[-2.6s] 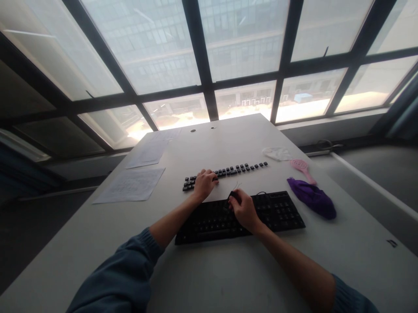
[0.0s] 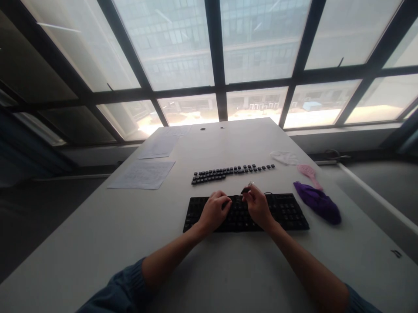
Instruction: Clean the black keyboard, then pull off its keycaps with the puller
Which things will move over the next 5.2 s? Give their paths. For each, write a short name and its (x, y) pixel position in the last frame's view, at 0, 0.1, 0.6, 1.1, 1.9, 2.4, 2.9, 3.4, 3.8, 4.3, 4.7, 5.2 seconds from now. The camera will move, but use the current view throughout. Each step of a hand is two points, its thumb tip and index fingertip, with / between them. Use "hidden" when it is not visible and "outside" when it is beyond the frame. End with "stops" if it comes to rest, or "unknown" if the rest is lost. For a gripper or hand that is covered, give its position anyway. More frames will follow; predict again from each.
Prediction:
black wire keycap puller: (246, 190) (243, 192) (235, 200) (240, 200) (242, 197) (248, 190) (247, 191) (246, 191) (247, 191) (246, 194) (244, 197) (243, 199)
black keycap: hidden hidden hidden hidden (237, 201) (241, 197) (226, 173) stops
left hand: (231, 203)/(232, 205) (230, 201)/(231, 204) (230, 204)/(233, 203) (237, 208)/(237, 209) (237, 206)/(238, 202) (237, 203)/(241, 199) (227, 175)/(229, 171) (229, 177)/(230, 177) (228, 176)/(229, 175) (236, 198)/(236, 201) (235, 203)/(236, 206) (239, 210)/(240, 206)
right hand: (244, 193)/(243, 193) (243, 195)/(241, 197) (236, 205)/(234, 207) (238, 204)/(237, 208) (240, 200)/(239, 205) (242, 193)/(242, 198) (242, 194)/(242, 198) (242, 194)/(241, 198) (242, 194)/(241, 197) (242, 196)/(240, 199) (243, 200)/(242, 205) (241, 203)/(242, 208)

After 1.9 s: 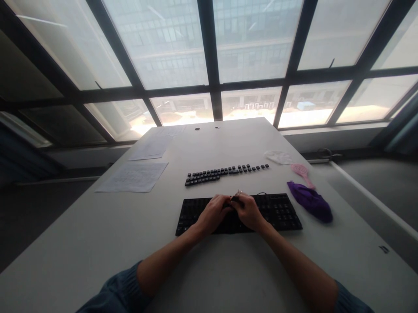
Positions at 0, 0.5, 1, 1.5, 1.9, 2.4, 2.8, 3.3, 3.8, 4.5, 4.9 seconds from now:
black wire keycap puller: (236, 199) (241, 192) (241, 192) (240, 192) (241, 192) (239, 195) (237, 198) (236, 200) (238, 199) (243, 193) (241, 195)
black keycap: (231, 203) (234, 199) (220, 174) stops
left hand: (231, 207)/(232, 204) (230, 205)/(234, 201) (221, 176)/(223, 173) (223, 178)/(224, 178) (222, 177)/(223, 176) (230, 199)/(229, 202) (229, 205)/(230, 208) (232, 211)/(234, 208) (235, 210)/(235, 209) (235, 207)/(239, 205) (235, 206)/(239, 206)
right hand: (233, 202)/(233, 207) (236, 194)/(236, 200) (236, 195)/(235, 200) (236, 195)/(235, 200) (236, 195)/(235, 198) (235, 198)/(234, 200) (236, 202)/(235, 207) (234, 205)/(236, 210) (236, 203)/(235, 208) (239, 196)/(240, 202) (238, 198)/(237, 203)

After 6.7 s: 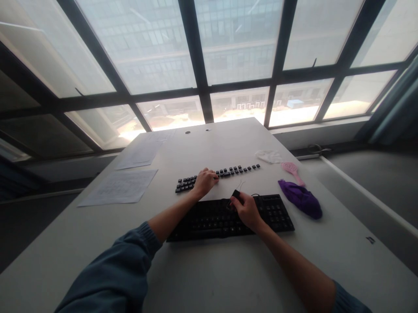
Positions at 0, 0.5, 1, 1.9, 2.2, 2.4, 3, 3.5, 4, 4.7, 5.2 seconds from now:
black wire keycap puller: (236, 194) (239, 192) (232, 201) (236, 202) (239, 199) (239, 198) (241, 194) (241, 195) (241, 195) (245, 193) (237, 202)
black keycap: hidden hidden hidden hidden (232, 205) (233, 204) (234, 201) (218, 177) stops
left hand: (218, 180)/(219, 180) (220, 191)/(221, 193) (227, 209)/(227, 211) (233, 213)/(234, 212) (233, 209)/(234, 208) (233, 210)/(233, 206) (233, 210)/(236, 207) (220, 179)/(220, 178) (222, 180)/(221, 181) (227, 196)/(227, 199) (231, 207)/(231, 210)
right hand: (232, 198)/(232, 203) (234, 196)/(233, 197) (231, 205)/(232, 211) (234, 206)/(233, 212) (235, 203)/(233, 206) (235, 202)/(234, 206) (237, 197)/(237, 203) (237, 198)/(237, 203) (236, 198)/(236, 203) (240, 198)/(239, 200) (237, 208)/(238, 214)

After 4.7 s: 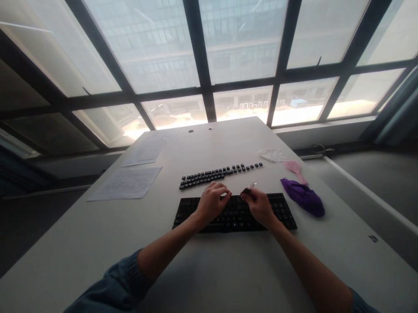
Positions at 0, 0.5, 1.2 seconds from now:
black wire keycap puller: (247, 190) (239, 199) (245, 197)
left hand: (230, 192)/(230, 196) (233, 204)/(233, 206) (242, 209)/(241, 208)
right hand: (243, 195)/(241, 197) (239, 204)/(240, 211) (242, 201)/(241, 206)

